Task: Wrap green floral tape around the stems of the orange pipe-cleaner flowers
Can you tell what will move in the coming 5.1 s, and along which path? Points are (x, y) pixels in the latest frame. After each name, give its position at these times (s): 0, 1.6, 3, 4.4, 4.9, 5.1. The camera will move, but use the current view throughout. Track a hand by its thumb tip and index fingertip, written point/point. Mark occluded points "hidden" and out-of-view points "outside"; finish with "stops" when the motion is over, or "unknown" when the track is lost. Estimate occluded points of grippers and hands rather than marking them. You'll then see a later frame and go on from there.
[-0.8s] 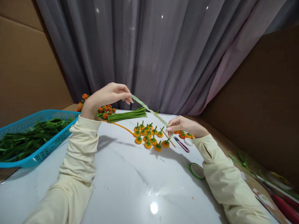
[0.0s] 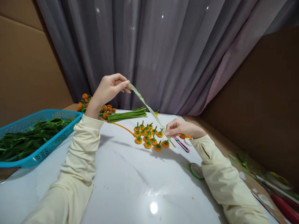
strip of pale green floral tape: (149, 109) (159, 120) (131, 183) (156, 177) (159, 178) (160, 179)
purple thread snips: (182, 145) (182, 145) (182, 145) (175, 189) (174, 189) (171, 190)
left hand: (131, 83)/(129, 85) (168, 123)/(169, 119) (147, 174)/(146, 183) (163, 173)/(159, 181) (165, 171)/(160, 180) (166, 173)/(161, 182)
right hand: (165, 136)/(171, 138) (164, 112)/(162, 114) unknown

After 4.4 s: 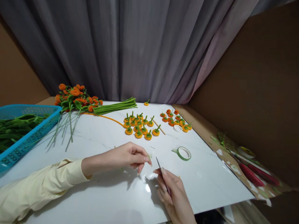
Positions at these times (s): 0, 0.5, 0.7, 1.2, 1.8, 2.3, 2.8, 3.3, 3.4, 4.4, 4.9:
strip of pale green floral tape: (147, 165) (149, 165) (150, 165) (148, 171) (148, 172) (148, 173) (148, 173) (148, 173) (148, 173) (150, 164) (151, 164)
purple thread snips: (163, 175) (162, 175) (159, 176) (155, 176) (154, 176) (154, 177) (154, 176) (154, 175) (154, 175) (161, 175) (159, 175)
left hand: (153, 160)/(149, 168) (155, 158)/(150, 167) (156, 159)/(151, 169) (155, 165)/(152, 175) (154, 165)/(151, 175) (155, 165)/(152, 176) (154, 165)/(151, 176) (154, 165)/(150, 176) (154, 165)/(150, 176) (154, 161)/(151, 172) (154, 160)/(152, 170)
right hand: (162, 167)/(155, 176) (162, 166)/(153, 172) (160, 167)/(150, 173) (157, 167)/(155, 188) (158, 167)/(156, 188) (157, 168)/(155, 187) (157, 168)/(156, 189) (157, 167)/(155, 187) (157, 167)/(156, 189) (163, 166)/(154, 172) (161, 166)/(152, 173)

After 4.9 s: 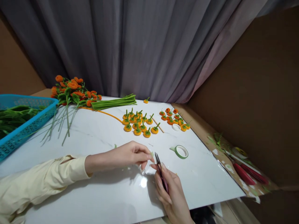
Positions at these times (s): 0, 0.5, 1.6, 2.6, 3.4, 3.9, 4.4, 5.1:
left hand: (154, 157)/(151, 167) (155, 159)/(151, 167) (154, 160)/(147, 171) (155, 161)/(149, 172) (153, 163)/(147, 173) (155, 159)/(150, 170) (153, 156)/(148, 164) (153, 157)/(148, 166)
right hand: (160, 163)/(151, 170) (158, 164)/(149, 170) (156, 165)/(151, 178) (158, 164)/(152, 182) (157, 164)/(155, 182) (162, 165)/(154, 172) stops

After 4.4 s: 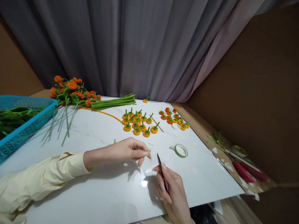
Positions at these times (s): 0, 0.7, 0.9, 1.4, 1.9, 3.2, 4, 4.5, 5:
strip of pale green floral tape: (148, 154) (148, 155) (148, 154) (149, 156) (149, 155) (147, 162) (147, 163) (144, 165) (119, 150)
left hand: (152, 154)/(147, 162) (152, 154)/(147, 163) (152, 155)/(146, 164) (153, 155)/(142, 167) (152, 155)/(142, 167) (152, 158)/(143, 170) (151, 159)/(144, 171) (151, 159)/(148, 169) (143, 174)/(146, 174)
right hand: (161, 164)/(153, 170) (164, 162)/(154, 169) (161, 163)/(153, 169) (158, 163)/(149, 171) (157, 164)/(148, 172) (156, 162)/(149, 173) (155, 163)/(150, 175) (163, 159)/(154, 166) unknown

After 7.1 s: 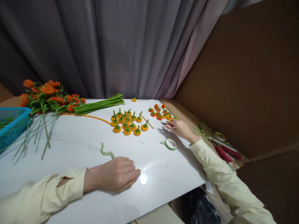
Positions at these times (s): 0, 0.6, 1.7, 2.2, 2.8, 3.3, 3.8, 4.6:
strip of pale green floral tape: (108, 154) (108, 153) (105, 152) (127, 150) (133, 123) (207, 104) (120, 148) (128, 149)
orange pipe-cleaner flower: (117, 129) (117, 129) (117, 129) (117, 129) (117, 129) (119, 128) (114, 143) (118, 144)
left hand: (137, 175)/(138, 176) (137, 173)/(134, 174) (136, 168)/(134, 169) (136, 149)/(141, 149) (118, 107)/(126, 109) (121, 132)/(118, 130) (117, 146)/(118, 140) (117, 147)/(122, 139)

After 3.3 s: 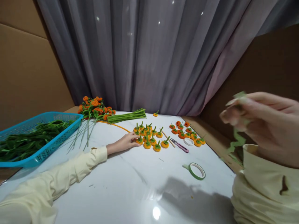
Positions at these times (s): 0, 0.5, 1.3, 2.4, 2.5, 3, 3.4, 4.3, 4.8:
strip of pale green floral tape: (237, 129) (140, 160) (147, 163) stops
orange pipe-cleaner flower: (139, 141) (134, 154) (138, 155) stops
left hand: (141, 144)/(139, 142) (137, 157)/(138, 152) (137, 158)/(142, 151) (137, 164)/(141, 158) (137, 164)/(141, 158) (137, 164)/(142, 158) (137, 164)/(141, 157) (138, 161)/(140, 156) (137, 163)/(140, 154)
right hand: (233, 102)/(227, 107) (138, 159)/(137, 165) (141, 154)/(142, 161) (141, 155)/(142, 157) stops

